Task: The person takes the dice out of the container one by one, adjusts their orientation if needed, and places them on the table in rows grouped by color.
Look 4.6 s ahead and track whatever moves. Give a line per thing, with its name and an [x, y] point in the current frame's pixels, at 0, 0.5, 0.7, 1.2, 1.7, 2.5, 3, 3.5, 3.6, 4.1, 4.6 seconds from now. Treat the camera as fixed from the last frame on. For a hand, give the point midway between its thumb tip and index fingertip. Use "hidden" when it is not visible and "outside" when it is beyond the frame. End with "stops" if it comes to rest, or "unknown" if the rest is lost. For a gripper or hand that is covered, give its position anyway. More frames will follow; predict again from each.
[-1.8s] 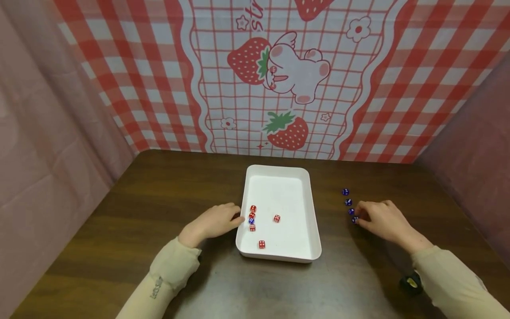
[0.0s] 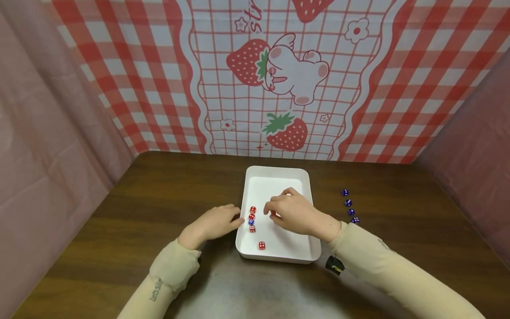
blue die: [251, 222] [251, 222] [252, 224] [256, 222] [276, 218] [317, 211] [342, 216] [354, 223] [356, 225] [359, 230] hidden
right hand: [273, 215] [259, 222] [258, 224] [260, 223] [277, 220] [317, 212] [342, 218] [355, 224] [357, 226] [360, 230] [355, 220]

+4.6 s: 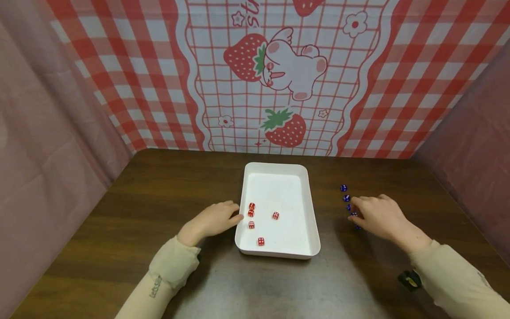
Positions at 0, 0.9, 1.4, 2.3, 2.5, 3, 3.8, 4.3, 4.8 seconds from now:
red die: [276, 215] [276, 215] [275, 215] [282, 212] [289, 204] [310, 186] [323, 183] stops
right hand: [354, 216] [288, 214] [280, 216] [287, 211] [292, 205] [314, 187] [326, 182] stops

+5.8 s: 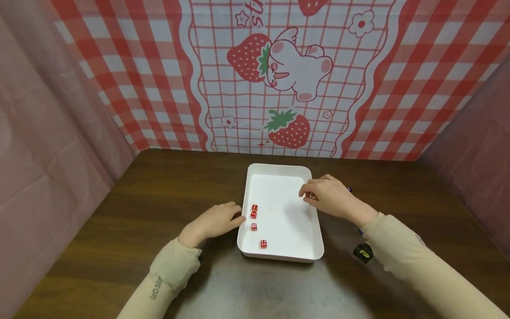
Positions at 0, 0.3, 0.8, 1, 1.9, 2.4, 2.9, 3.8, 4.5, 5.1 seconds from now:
red die: [263, 244] [263, 244] [263, 244] [263, 244] [272, 238] [284, 229] [305, 199] [332, 193] [334, 197] [334, 197]
right hand: [307, 198] [295, 209] [276, 233] [272, 238] [276, 239] [285, 229] [308, 200] [334, 191] [332, 191] [298, 203]

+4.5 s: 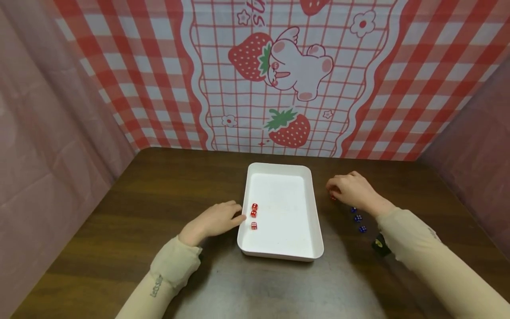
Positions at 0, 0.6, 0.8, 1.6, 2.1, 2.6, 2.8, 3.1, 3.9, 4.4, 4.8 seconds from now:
red die: [254, 226] [254, 226] [254, 226] [260, 231] [265, 235] [268, 232] [273, 228] [282, 221] [324, 194] [339, 197] [337, 205]
right hand: [332, 190] [298, 202] [285, 209] [264, 231] [271, 230] [274, 228] [277, 224] [285, 221] [326, 195] [340, 196] [340, 204]

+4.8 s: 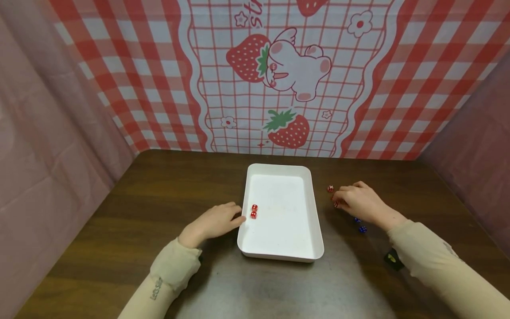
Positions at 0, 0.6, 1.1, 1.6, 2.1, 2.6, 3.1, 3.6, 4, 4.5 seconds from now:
red die: [254, 208] [254, 208] [254, 208] [254, 208] [254, 208] [254, 208] [256, 209] [257, 211] [261, 214] [262, 216]
right hand: [339, 204] [339, 205] [327, 193] [301, 196] [280, 203] [266, 207] [269, 208] [267, 211] stops

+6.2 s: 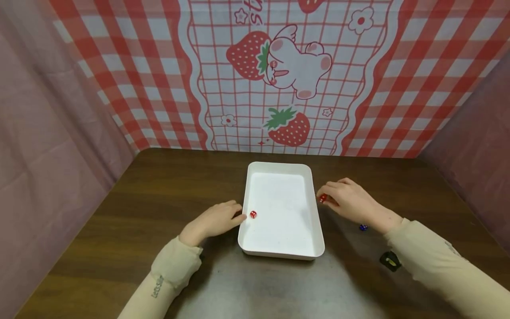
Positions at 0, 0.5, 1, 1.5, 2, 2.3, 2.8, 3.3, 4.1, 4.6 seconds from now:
red die: [323, 198] [340, 208] [343, 213] [342, 215] [342, 215] hidden hidden hidden hidden hidden
red die: [253, 214] [253, 214] [253, 214] [253, 214] [253, 214] [253, 214] [253, 214] [252, 213] [268, 207] [295, 201]
right hand: [325, 201] [342, 209] [346, 215] [338, 202] [309, 197] [289, 198] [266, 203] [257, 213] [270, 210] [296, 203]

